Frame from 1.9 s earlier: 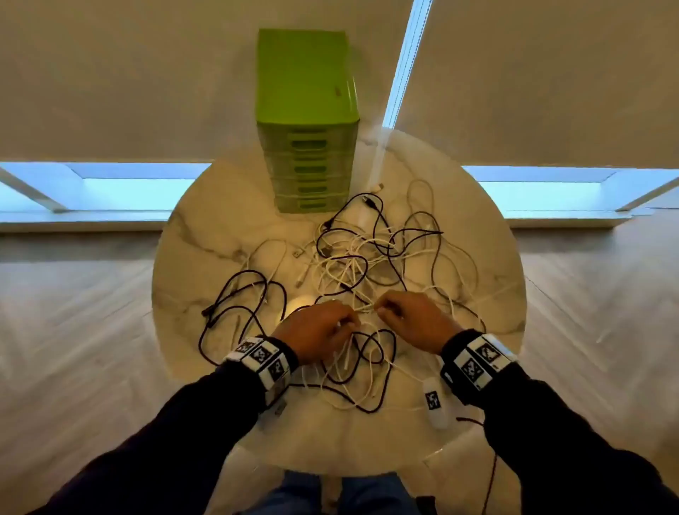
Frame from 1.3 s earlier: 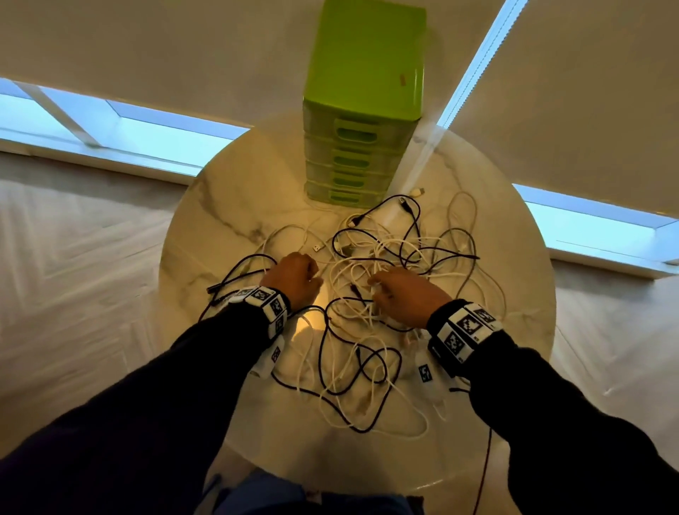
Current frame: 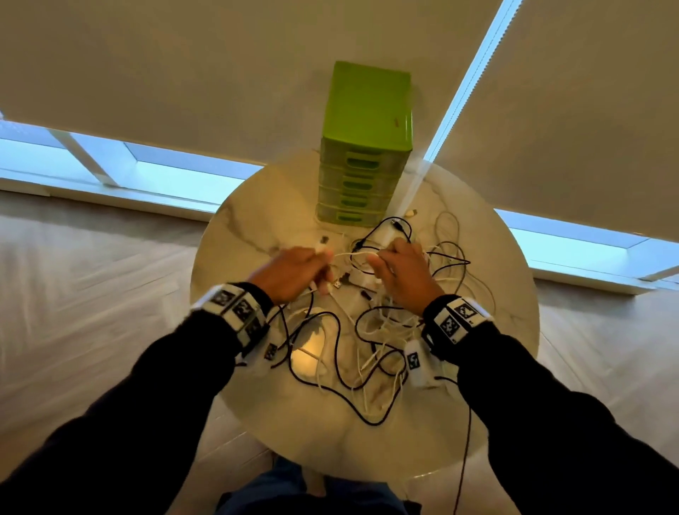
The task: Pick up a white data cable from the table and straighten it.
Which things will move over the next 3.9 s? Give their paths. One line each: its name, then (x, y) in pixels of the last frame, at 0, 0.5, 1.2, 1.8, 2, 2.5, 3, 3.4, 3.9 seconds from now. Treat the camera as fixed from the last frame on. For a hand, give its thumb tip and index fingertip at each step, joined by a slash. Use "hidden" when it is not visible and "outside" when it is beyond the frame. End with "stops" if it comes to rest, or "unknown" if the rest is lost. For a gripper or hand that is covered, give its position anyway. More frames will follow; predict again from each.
white data cable bunch: (348, 255) (330, 229) (352, 236) (353, 250) (356, 246) (321, 229) (342, 292) (366, 282) (435, 307)
left hand: (331, 248)/(330, 278) (291, 152)/(321, 155) (341, 196)/(354, 185) (356, 237)/(361, 259) (361, 223)/(371, 245) (300, 170)/(312, 197) (345, 242)/(344, 249) (376, 286)/(366, 301) (456, 276)/(445, 273)
right hand: (369, 256)/(374, 272) (366, 292)/(369, 306) (354, 267)/(361, 291) (362, 256)/(366, 277) (361, 262)/(360, 282) (357, 308)/(361, 317) (366, 287)/(364, 293) (372, 291)/(369, 296) (434, 333)/(443, 315)

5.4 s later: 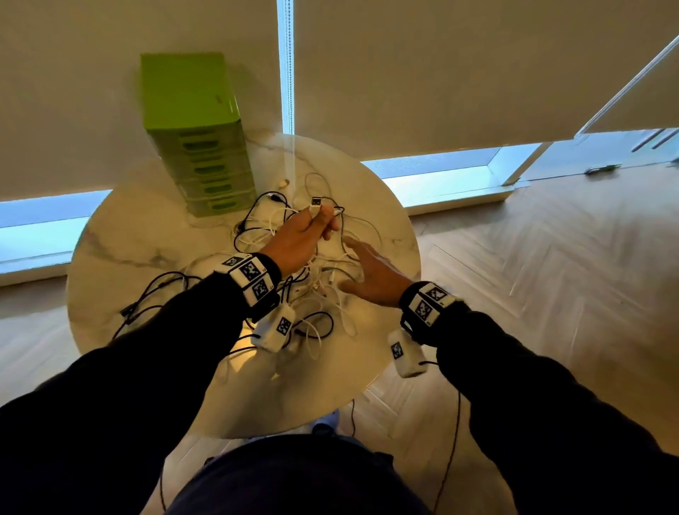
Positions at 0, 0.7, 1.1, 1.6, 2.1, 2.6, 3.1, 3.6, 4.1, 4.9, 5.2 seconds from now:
white data cable bunch: (327, 250) (309, 249) (307, 241) (299, 251) (291, 246) (299, 235) (286, 233) (266, 237) (268, 227) (282, 232) (285, 210)
left hand: (328, 204)/(337, 229) (302, 198)/(306, 227) (285, 185)/(282, 219) (289, 226)/(291, 237) (281, 238)/(296, 244) (289, 215)/(306, 232) (291, 205)/(300, 219) (209, 168)/(226, 197) (261, 200)/(283, 212) (280, 214)/(293, 239) (268, 185)/(286, 186)
right hand: (337, 283)/(344, 236) (357, 274)/(354, 261) (339, 252)/(347, 265) (335, 254)/(335, 261) (326, 246)/(323, 239) (310, 231)/(312, 236) (292, 234)/(283, 234) (307, 249)/(313, 260) (281, 221)/(285, 231) (294, 222)/(302, 238) (292, 225)/(296, 234)

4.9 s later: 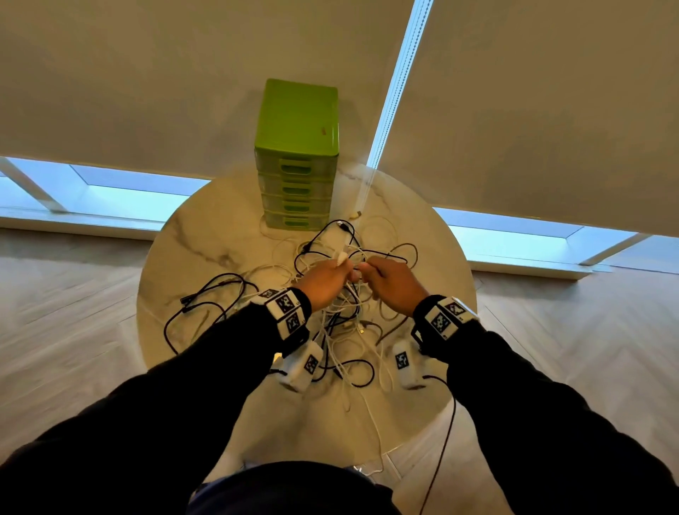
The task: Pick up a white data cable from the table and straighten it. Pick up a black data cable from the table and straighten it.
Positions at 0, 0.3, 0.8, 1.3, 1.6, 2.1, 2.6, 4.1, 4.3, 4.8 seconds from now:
white data cable bunch: (348, 271) (358, 251) (313, 263) (320, 268) (354, 286) (360, 295) (344, 286) (328, 256) (338, 256) (430, 241)
left hand: (351, 254)/(357, 281) (350, 225)/(365, 228) (275, 174)/(280, 165) (303, 167)/(309, 155) (363, 275)/(352, 292) (365, 297)/(353, 311) (337, 272)/(331, 283) (332, 227)/(337, 246) (357, 226)/(356, 239) (433, 206)/(434, 230)
right hand: (362, 264)/(365, 282) (360, 267)/(361, 276) (390, 309)/(382, 305) (360, 305)/(350, 318) (369, 288)/(370, 304) (373, 279)/(372, 289) (380, 276)/(366, 256) (336, 277)/(341, 270) (344, 254)/(338, 245) (472, 272)/(468, 271)

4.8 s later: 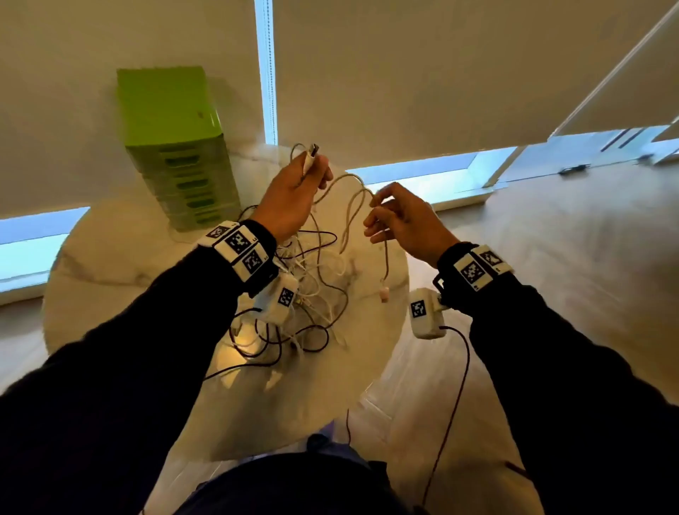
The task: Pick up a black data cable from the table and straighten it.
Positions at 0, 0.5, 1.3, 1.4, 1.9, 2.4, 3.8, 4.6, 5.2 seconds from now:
white data cable bunch: (331, 191) (363, 270) (336, 271) (342, 270) (314, 252) (286, 287) (253, 255) (253, 249) (220, 231)
left hand: (321, 156)/(330, 179) (389, 219)/(389, 246) (333, 208)/(336, 240) (343, 206)/(342, 242) (270, 190)/(276, 217) (249, 209)/(259, 225) (233, 215)/(251, 218) (236, 218)/(263, 235) (150, 174)/(155, 180)
right hand: (378, 209)/(374, 209) (384, 282)/(404, 291) (397, 343)/(400, 304) (366, 313)/(380, 254) (341, 282)/(352, 281) (323, 356)/(313, 337) (267, 213)/(272, 205) (251, 238)/(244, 244) (296, 266)/(306, 284)

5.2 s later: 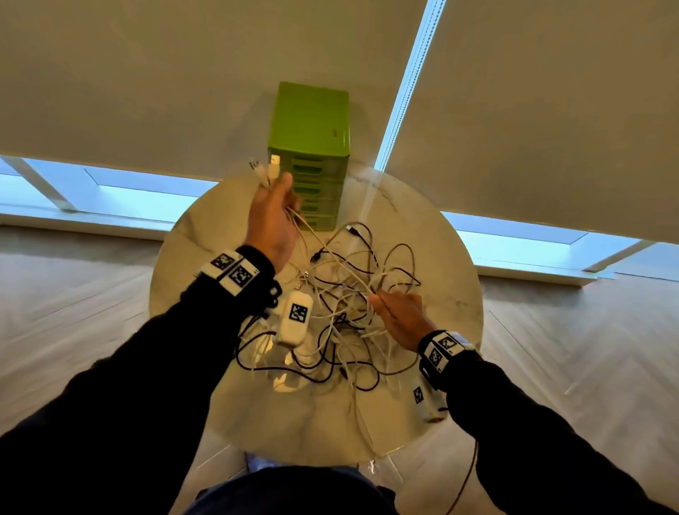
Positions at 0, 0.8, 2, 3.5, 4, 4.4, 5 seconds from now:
white data cable bunch: (321, 242) (326, 263) (319, 228) (298, 233) (386, 260) (465, 301) (451, 320)
left hand: (287, 179)/(289, 185) (305, 199)/(332, 205) (316, 198)/(319, 215) (285, 199)/(289, 210) (392, 232)/(392, 252) (470, 289)/(465, 308) (458, 296)/(460, 316)
right hand: (374, 295)/(378, 316) (337, 291)/(339, 305) (355, 250)/(361, 268) (362, 260)/(360, 264) (399, 273)/(401, 284) (483, 380)/(483, 390) (479, 338)/(472, 339)

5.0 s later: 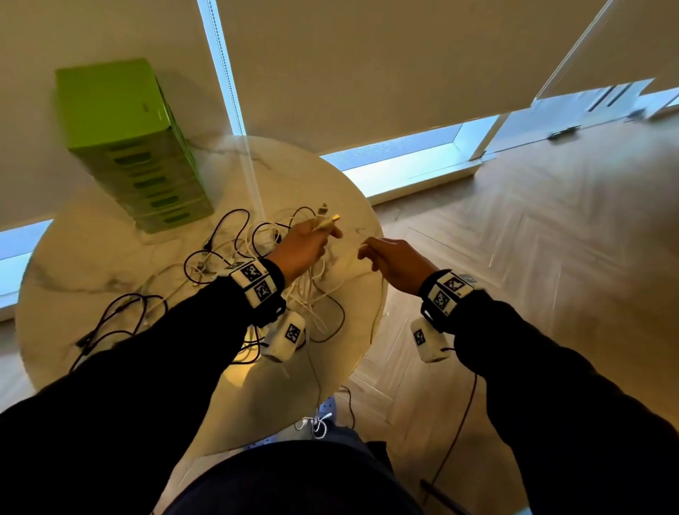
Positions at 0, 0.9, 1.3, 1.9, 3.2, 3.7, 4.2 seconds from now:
white data cable bunch: (334, 246) (295, 241) (289, 259) (309, 249) (260, 254) (268, 232) (252, 260)
left hand: (329, 221)/(337, 239) (285, 200)/(306, 214) (266, 193)/(271, 216) (287, 208)/(281, 228) (244, 212)/(240, 212) (261, 207)/(286, 218) (214, 211)/(211, 216)
right hand: (364, 250)/(361, 254) (305, 240)/(301, 250) (363, 311)/(361, 296) (340, 243)/(356, 248) (265, 259)/(275, 278) (267, 235)/(276, 256) (309, 272)/(319, 271)

